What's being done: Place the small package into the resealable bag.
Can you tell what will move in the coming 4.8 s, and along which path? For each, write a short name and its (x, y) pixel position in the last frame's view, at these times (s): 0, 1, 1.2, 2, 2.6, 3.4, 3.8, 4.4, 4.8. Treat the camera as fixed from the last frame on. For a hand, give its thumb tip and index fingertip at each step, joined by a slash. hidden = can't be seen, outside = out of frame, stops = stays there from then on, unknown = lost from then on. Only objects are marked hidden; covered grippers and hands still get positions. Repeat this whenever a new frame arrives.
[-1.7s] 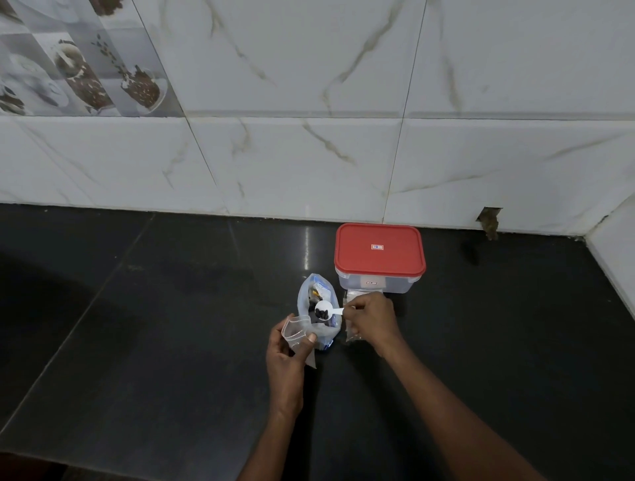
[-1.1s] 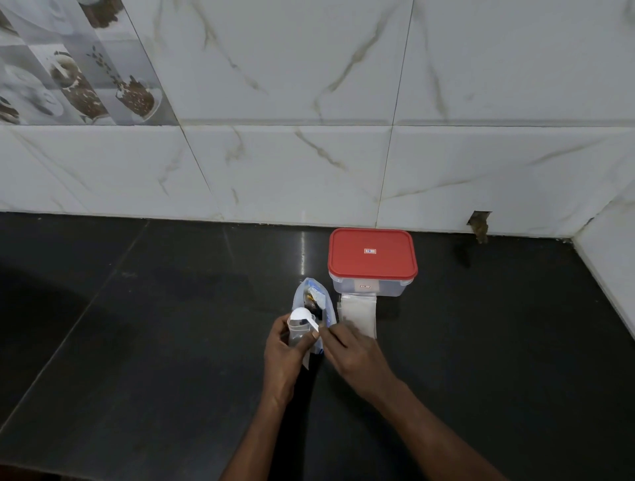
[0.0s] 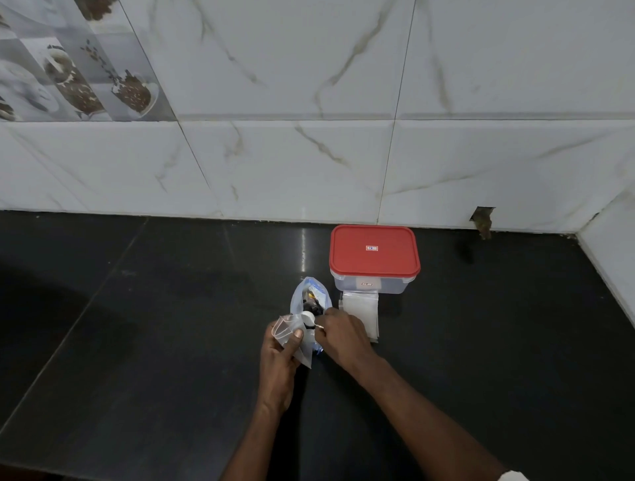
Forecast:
white plastic measuring spoon: (314, 323) (311, 317) (306, 323) (316, 305) (318, 311) (329, 309) (314, 321) (338, 311) (321, 328)
left hand: (303, 329)/(297, 318) (316, 335)/(305, 320) (317, 336)/(306, 320) (313, 333)/(302, 320) (315, 335)/(305, 320) (320, 338)/(305, 318) (318, 338)/(306, 320) (315, 339)/(301, 321) (311, 344)/(296, 327)
right hand: (320, 323)/(321, 324) (325, 337)/(321, 324) (324, 343)/(319, 328) (330, 334)/(331, 325) (332, 322)/(330, 316) (348, 311)/(347, 320) (329, 335)/(322, 326) (348, 320)/(343, 316) (328, 332)/(329, 326)

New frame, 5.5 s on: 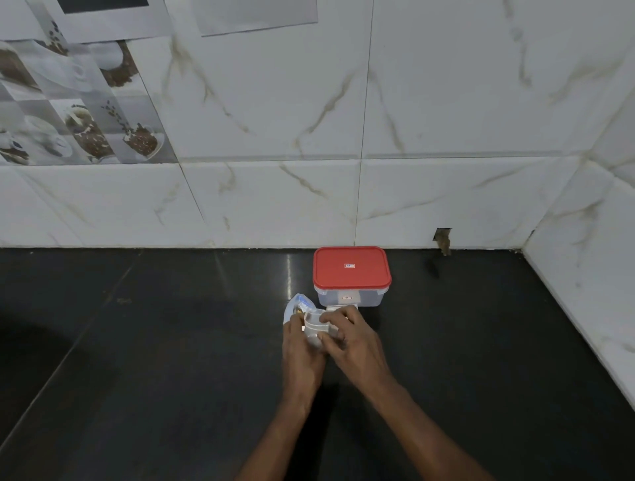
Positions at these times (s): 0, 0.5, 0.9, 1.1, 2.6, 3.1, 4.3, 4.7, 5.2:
small clear zip pouch: (317, 327) (342, 329) (349, 326) (356, 341) (358, 349) (357, 358) (360, 359) stops
left hand: (326, 335)/(317, 320) (329, 345)/(328, 328) (338, 344)/(337, 340) (342, 347)/(340, 343) (346, 331)/(346, 333) (348, 336)/(351, 339) (354, 340)/(355, 337) (352, 342)/(355, 343) (359, 347)/(356, 339)
right hand: (323, 333)/(321, 318) (367, 328)/(358, 324) (362, 330)/(363, 311) (368, 335)/(369, 327) (362, 336)/(360, 334) (357, 340)/(356, 339) (363, 338)/(361, 341) (360, 340)/(358, 346) (365, 343)/(361, 351)

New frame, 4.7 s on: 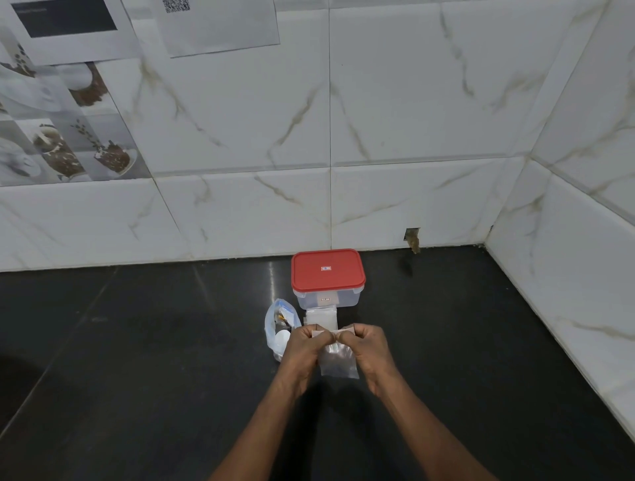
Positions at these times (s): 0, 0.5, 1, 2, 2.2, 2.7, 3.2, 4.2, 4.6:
white plastic measuring spoon: (283, 339) (283, 339) (283, 339) (283, 339) (283, 339) (283, 339) (286, 332) (295, 333) (357, 318)
small clear zip pouch: (337, 355) (338, 358) (335, 358) (318, 329) (315, 328) (315, 323) stops
left hand: (330, 338)/(332, 339) (337, 343)/(334, 335) (335, 341)/(329, 340) (278, 345)/(272, 330) (273, 341)/(265, 331) (276, 337)/(273, 340) stops
right hand: (337, 336)/(335, 342) (342, 338)/(339, 346) (343, 347)/(341, 346) (325, 325)/(333, 311) (321, 327)/(320, 317) (319, 341)/(313, 327) (300, 338)/(308, 347) (318, 362)/(314, 353) (373, 371)/(371, 358)

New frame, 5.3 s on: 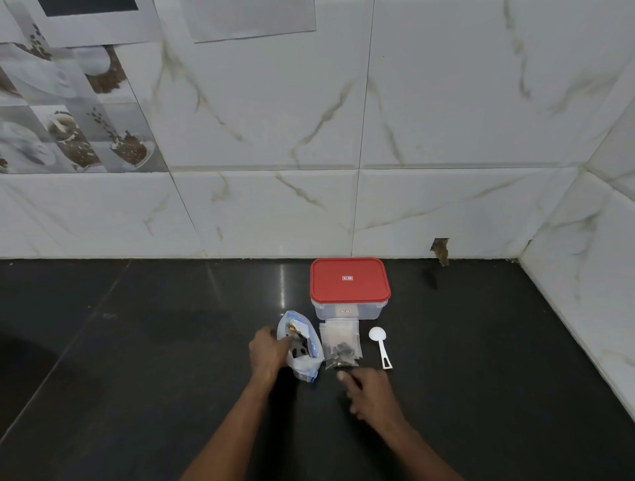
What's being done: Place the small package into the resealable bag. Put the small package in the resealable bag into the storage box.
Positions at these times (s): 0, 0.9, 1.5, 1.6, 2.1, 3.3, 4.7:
large clear resealable bag with blue zipper: (301, 346) (329, 346) (346, 340) (346, 341) (344, 351) (341, 342) (360, 337)
left hand: (291, 340)/(285, 337) (305, 325)/(312, 342) (323, 339)/(323, 344) (327, 341)/(326, 344) (306, 339)/(306, 344) (302, 343)/(305, 338) (324, 314)/(324, 324)
right hand: (342, 375)/(349, 393) (349, 337)/(349, 348) (366, 342)/(370, 342) (363, 344)/(365, 341) (379, 349)/(375, 342) (371, 330)/(367, 328) (376, 349)/(376, 335)

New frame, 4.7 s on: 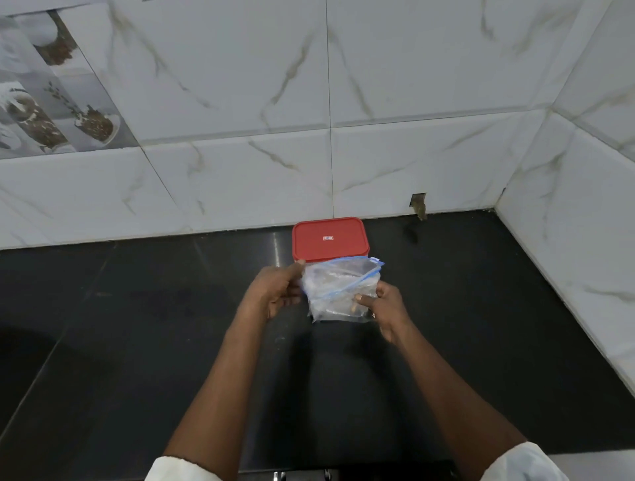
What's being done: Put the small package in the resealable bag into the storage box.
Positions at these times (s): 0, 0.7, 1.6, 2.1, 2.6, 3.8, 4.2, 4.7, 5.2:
large clear resealable bag with blue zipper: (340, 289) (338, 296) (331, 309) (327, 299) (339, 289) (332, 252) (331, 265) (338, 274) (346, 269)
left hand: (303, 270)/(305, 279) (297, 285)/(298, 280) (358, 280)/(346, 264) (319, 240)/(319, 241) (303, 281)/(305, 277) (316, 240)/(323, 252) (302, 243)/(309, 254) (298, 221)/(325, 234) (296, 278)/(297, 284)
right hand: (356, 299)/(355, 286) (370, 301)/(363, 292) (347, 284)/(346, 282) (363, 304)/(360, 302) (376, 292)/(375, 295) (352, 293)/(350, 283) (373, 303)/(369, 296) (356, 263)/(358, 256) (370, 260)/(371, 252)

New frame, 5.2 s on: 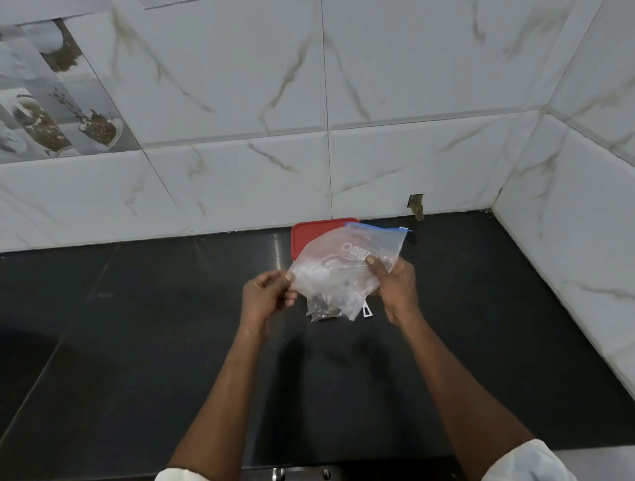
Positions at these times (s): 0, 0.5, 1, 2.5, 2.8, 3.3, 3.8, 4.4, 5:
large clear resealable bag with blue zipper: (343, 268) (352, 255) (358, 260) (310, 253) (312, 257) (316, 263) (310, 277) (316, 281) (328, 291)
left hand: (294, 277)/(295, 283) (357, 304)/(347, 305) (351, 311)/(330, 297) (291, 266)/(299, 259) (298, 268)/(304, 261) (299, 301)/(303, 268) (281, 265)/(284, 249) (286, 271)/(288, 250) (294, 267)/(294, 254)
right hand: (366, 258)/(367, 251) (366, 254)/(367, 245) (378, 247)/(374, 272) (364, 277)/(366, 254) (365, 280)/(363, 259) (362, 285)/(360, 262) (358, 293)/(353, 293) (356, 281)/(353, 284) (355, 264)/(352, 261)

